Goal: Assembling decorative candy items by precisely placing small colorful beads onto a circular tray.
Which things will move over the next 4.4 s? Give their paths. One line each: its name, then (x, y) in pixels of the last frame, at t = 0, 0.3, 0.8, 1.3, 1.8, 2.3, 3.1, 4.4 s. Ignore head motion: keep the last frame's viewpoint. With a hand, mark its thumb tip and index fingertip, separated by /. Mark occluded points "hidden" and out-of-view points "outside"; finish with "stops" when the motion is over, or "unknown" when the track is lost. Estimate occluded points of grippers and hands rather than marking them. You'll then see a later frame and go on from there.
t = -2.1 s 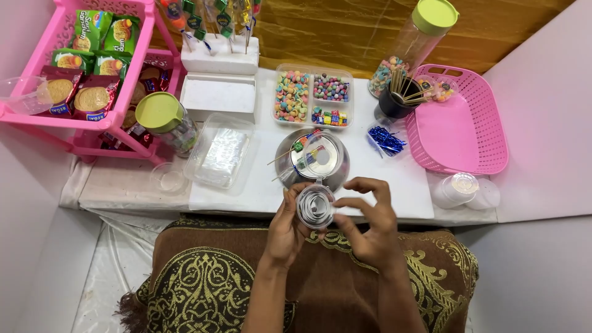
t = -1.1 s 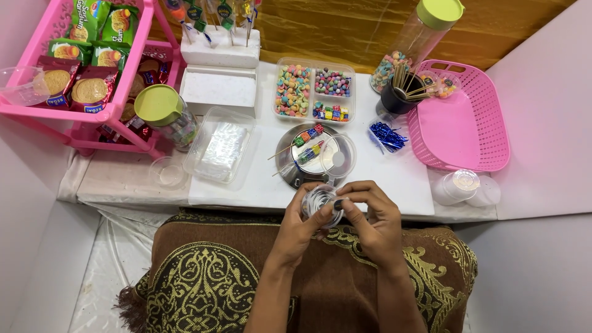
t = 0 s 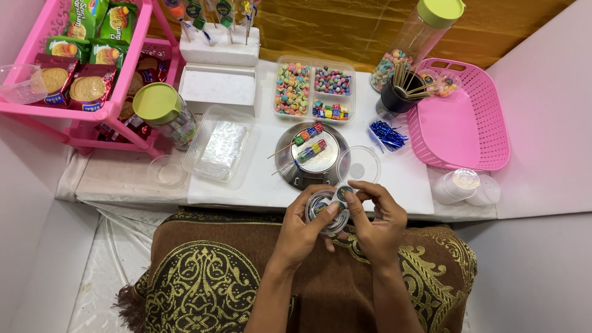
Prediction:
small round dark sticker: (344, 193) (333, 188) (336, 190) (335, 191) (336, 191) (337, 190) (366, 186) (352, 200)
left hand: (337, 205)/(339, 192) (326, 201)/(330, 190) (332, 205)/(334, 192) (332, 208)/(335, 196) (330, 205)/(335, 196) (331, 205)/(335, 195) (328, 206)/(332, 194) (318, 199)/(327, 186)
right hand: (349, 196)/(350, 184) (339, 195)/(337, 184) (336, 197)/(335, 188) (336, 196)/(335, 189) (339, 194)/(334, 190) (340, 194)/(337, 188) (375, 186)/(369, 185) (361, 198)/(355, 201)

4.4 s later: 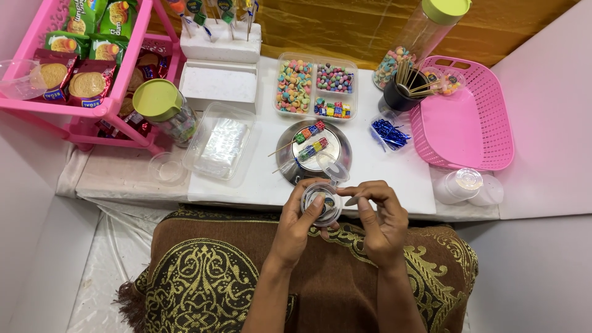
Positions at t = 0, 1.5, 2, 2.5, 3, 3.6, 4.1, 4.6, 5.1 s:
small clear round container of stickers: (321, 204) (240, 175) (194, 168) (159, 166) (157, 167) (163, 169) (161, 171) (158, 173) (157, 178)
small round dark sticker: (353, 200) (358, 191) (351, 191) (348, 192) (345, 192) stops
left hand: (320, 198)/(329, 185) (239, 166)/(235, 160) (218, 159)/(190, 152) (183, 169)/(144, 153) (178, 169)/(143, 153) (181, 174)/(149, 155) (175, 181)/(156, 148) (182, 178)/(128, 143) (185, 175)/(146, 163)
right hand: (363, 198)/(357, 200) (366, 188)/(361, 191) (359, 188)/(354, 191) (356, 188)/(351, 191) (352, 189)/(348, 192) stops

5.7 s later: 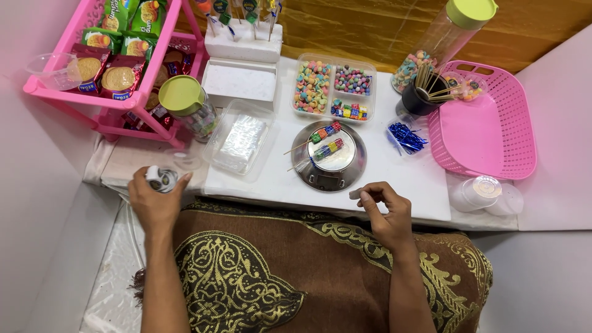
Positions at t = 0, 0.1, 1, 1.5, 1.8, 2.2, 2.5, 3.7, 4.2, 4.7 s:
small clear round container of stickers: (164, 179) (175, 180) (192, 170) (187, 172) (186, 167) (188, 163) (186, 161) (192, 162) stops
small round dark sticker: (355, 194) (354, 195) (355, 193) (354, 194) (355, 194) (368, 188) (365, 184) (363, 184) (362, 186) (376, 189)
plastic-wrapped skewer of colorful cube beads: (328, 150) (328, 150) (328, 150) (328, 150) (328, 150) (328, 150) (328, 150) (330, 147) (330, 158) (352, 184)
left hand: (188, 180)/(149, 171) (197, 177)/(161, 170) (206, 180)/(179, 163) (206, 180)/(177, 173) (206, 174)/(174, 169) (204, 174)/(175, 165) (205, 179)/(164, 163) (322, 157)/(310, 144) (328, 170)/(318, 162) (340, 202)/(344, 184)
right hand: (362, 192)/(357, 194) (361, 193)/(356, 195) (362, 191)/(357, 193) (360, 192)/(356, 194) (361, 191)/(357, 193) (374, 185)/(369, 186) (371, 183)/(368, 183) (369, 181)/(367, 181) (369, 183)/(366, 182) (388, 187)/(382, 185)

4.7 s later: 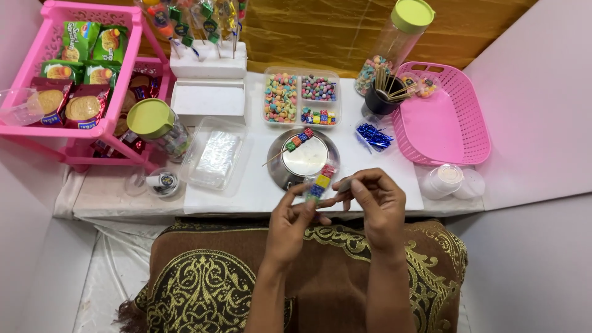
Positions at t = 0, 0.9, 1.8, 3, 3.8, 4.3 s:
small round dark sticker: (344, 186) (342, 206) (338, 203) (329, 201) (335, 207) (327, 213)
plastic-wrapped skewer of colorful cube beads: (320, 183) (320, 203) (318, 202) (323, 196) (330, 204) (322, 207)
left hand: (314, 203)/(316, 185) (322, 211)/(316, 206) (325, 211)/(317, 201) (324, 212)/(321, 196) (326, 216)/(328, 204) (323, 209)/(321, 206)
right hand: (354, 182)/(349, 181) (350, 207)/(348, 204) (339, 207)/(347, 198) (327, 209)/(328, 204) (336, 212)/(339, 195) (324, 215)/(330, 195)

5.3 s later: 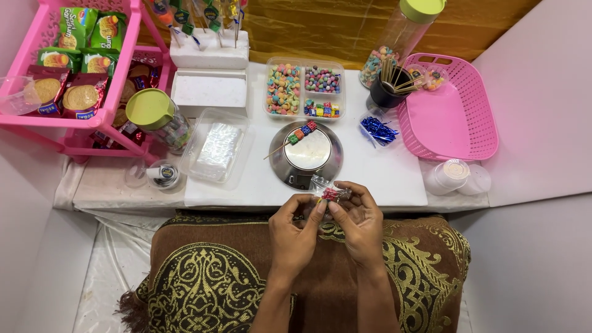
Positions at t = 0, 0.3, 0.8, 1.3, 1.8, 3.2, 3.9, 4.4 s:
small round dark sticker: (327, 204) (328, 204) (329, 205) (327, 202) (305, 189) (231, 54) (224, 56) (223, 63)
plastic-wrapped skewer of colorful cube beads: (326, 202) (326, 203) (329, 205) (326, 203) (304, 190) (231, 54) (224, 57) (223, 63)
left hand: (324, 204)/(321, 203) (327, 206)/(323, 205) (322, 203)/(326, 204) (329, 214)/(322, 204) (314, 208)/(307, 205) (233, 66)/(229, 65) (231, 72)/(230, 70) (227, 77)/(227, 72)
right hand: (329, 205)/(337, 185) (337, 202)/(340, 185) (335, 205)/(349, 177) (335, 199)/(354, 170) (351, 174)/(357, 151) (362, 172)/(357, 168) stops

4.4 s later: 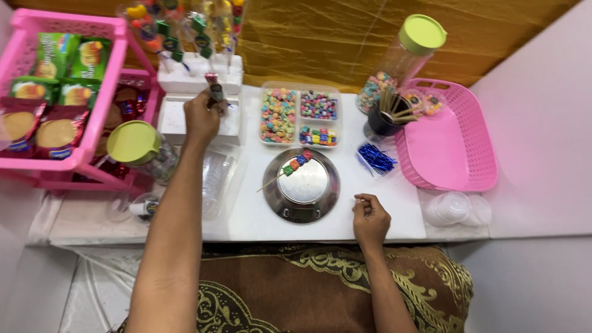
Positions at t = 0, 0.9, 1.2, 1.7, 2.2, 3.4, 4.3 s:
left hand: (219, 102)/(220, 97) (224, 114)/(211, 98) (272, 169)/(271, 167) (227, 199)/(223, 198) (227, 189)/(226, 184) (300, 204)/(300, 201) (297, 203)/(298, 197)
right hand: (359, 203)/(354, 200) (359, 203)/(354, 200) (360, 204)/(355, 201) (360, 204)/(356, 201) (360, 204)/(355, 201) (360, 204)/(356, 201) (388, 171)/(386, 161)

